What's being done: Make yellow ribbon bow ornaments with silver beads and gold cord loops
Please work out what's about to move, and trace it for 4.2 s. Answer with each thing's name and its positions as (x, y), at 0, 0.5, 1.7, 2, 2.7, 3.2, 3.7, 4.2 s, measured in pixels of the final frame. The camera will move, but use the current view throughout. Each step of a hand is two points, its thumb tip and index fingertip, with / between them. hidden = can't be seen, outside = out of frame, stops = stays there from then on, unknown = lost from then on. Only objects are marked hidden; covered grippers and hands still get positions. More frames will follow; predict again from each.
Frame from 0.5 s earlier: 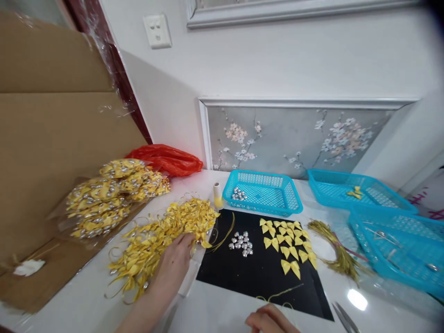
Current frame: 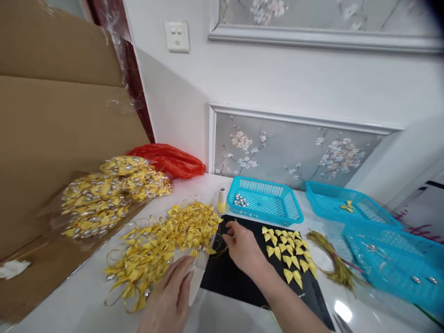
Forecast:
needle with yellow thread: (300, 296) (300, 296) (300, 296) (300, 296) (309, 298) (368, 285) (341, 316) (311, 317)
short gold cord strands: (221, 246) (220, 242) (230, 233) stops
left hand: (189, 275)/(198, 261) (193, 297)/(199, 287) (272, 316)/(273, 316) (288, 284)/(288, 284) (316, 288)/(313, 302) (270, 313)/outside (199, 307)/(197, 280) (202, 308)/(199, 278)
right hand: (223, 235)/(223, 229) (214, 227)/(218, 223) outside/(349, 329) (355, 310)/(340, 309) (312, 305)/(303, 300) (375, 294)/(367, 291) (349, 323)/(339, 317) (321, 317)/(308, 322)

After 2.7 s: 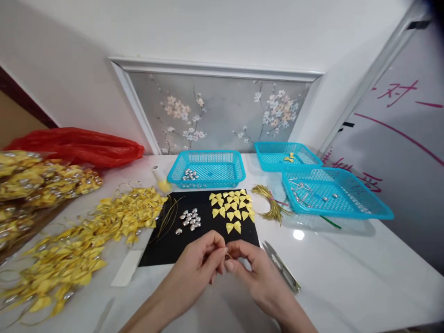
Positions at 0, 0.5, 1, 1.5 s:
needle with yellow thread: (228, 254) (276, 226) (251, 259) (221, 272)
left hand: (228, 246)/(225, 258) (169, 289)/(160, 319) (128, 304)/(129, 278) (132, 303)/(132, 276)
right hand: (227, 260)/(221, 259) (277, 232)/(277, 231) (251, 263)/(251, 260) (221, 271)/(218, 277)

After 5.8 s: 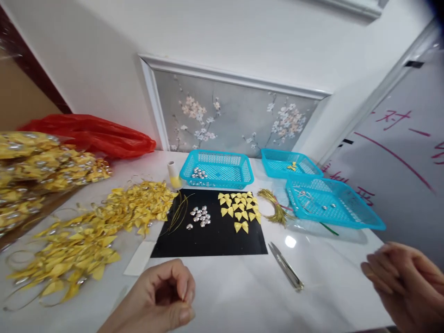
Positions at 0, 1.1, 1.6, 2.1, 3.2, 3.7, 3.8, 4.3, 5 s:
yellow ribbon bow: (241, 227) (241, 227) (238, 231) (230, 246) (212, 259) (216, 268) (216, 269) (207, 263) (215, 275)
needle with yellow thread: (368, 260) (250, 223) (246, 234) (236, 242) (227, 267) (222, 288) (221, 283) (214, 264) (224, 269)
left hand: (199, 308)/(181, 303) (204, 270)/(202, 287) (214, 258)/(217, 260) (214, 253)/(215, 246) (212, 257)/(207, 252) (210, 270)/(208, 263) (208, 268)/(205, 260) (202, 276)/(201, 260) (213, 271)/(213, 266)
right hand: (388, 246)/(385, 261) (248, 224)/(250, 223) (246, 230)/(246, 236) (237, 240)/(238, 248) (235, 268)/(224, 276) (231, 280)/(223, 292) (231, 279)/(221, 287) (227, 272)/(212, 272) (240, 274)/(221, 278)

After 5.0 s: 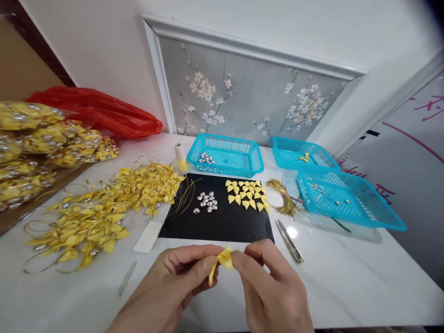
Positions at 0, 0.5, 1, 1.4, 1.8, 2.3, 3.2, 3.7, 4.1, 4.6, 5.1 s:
yellow ribbon bow: (222, 261) (219, 271) (219, 273) (218, 274) (216, 277) (216, 271) (199, 239) (209, 244) stops
silver bead: (196, 211) (196, 211) (196, 211) (196, 211) (196, 211) (196, 211) (196, 211) (196, 211) (202, 223) (213, 248) (215, 262)
needle with yellow thread: (231, 254) (234, 259) (236, 263) (236, 264) (236, 266) (237, 263) (271, 258) (291, 254) (261, 254) (225, 252) (223, 258)
left hand: (220, 256)/(219, 251) (221, 264)/(217, 260) (223, 266)/(219, 262) (224, 267)/(218, 263) (225, 268)/(224, 267) (223, 266)/(225, 263) (198, 238)/(206, 235) (201, 237)/(211, 237) (194, 218)/(205, 217) (215, 248)/(220, 243) (215, 261)/(215, 254)
right hand: (247, 262)/(228, 263) (236, 265)/(223, 270) (248, 267)/(226, 271) (246, 267)/(226, 272) (248, 268)/(225, 275) (244, 263)/(234, 258) unknown

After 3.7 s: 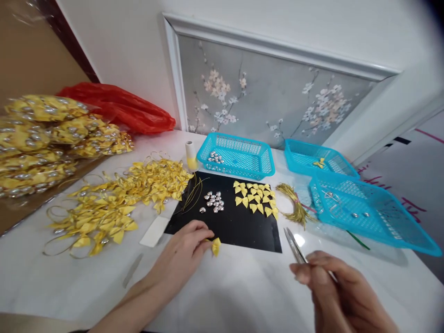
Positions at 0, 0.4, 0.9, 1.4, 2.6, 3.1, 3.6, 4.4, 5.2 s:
yellow ribbon bow: (214, 246) (213, 245) (213, 245) (213, 245) (215, 246) (216, 248) (230, 260) (226, 258) (225, 257)
silver bead: (203, 210) (208, 223) (218, 250) (220, 266) (210, 251) (211, 252) (220, 266) stops
needle with yellow thread: (302, 267) (268, 262) (230, 256) (228, 261) hidden hidden (255, 283) (248, 272) (234, 262)
left hand: (206, 236)/(216, 237) (200, 215)/(212, 215) (220, 251)/(226, 245) (220, 264)/(220, 257) (207, 249)/(214, 253) (205, 250)/(213, 257) (220, 269)/(221, 268) (215, 269)/(223, 268) (216, 268)/(224, 269)

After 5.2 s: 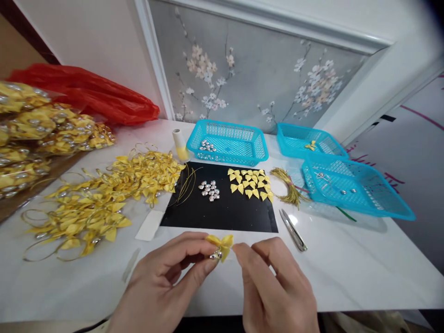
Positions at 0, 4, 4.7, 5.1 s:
yellow ribbon bow: (221, 244) (221, 263) (225, 290) (222, 288)
silver bead: (216, 254) (217, 278) (218, 293) (211, 290)
needle with yellow thread: (231, 247) (225, 273) (218, 271) (219, 260)
left hand: (213, 255)/(221, 256) (207, 273)/(217, 276) (215, 289)/(226, 302) (214, 285)/(221, 295)
right hand: (250, 260)/(233, 249) (222, 277)/(234, 257) (216, 274)/(222, 272) (222, 249)/(220, 263)

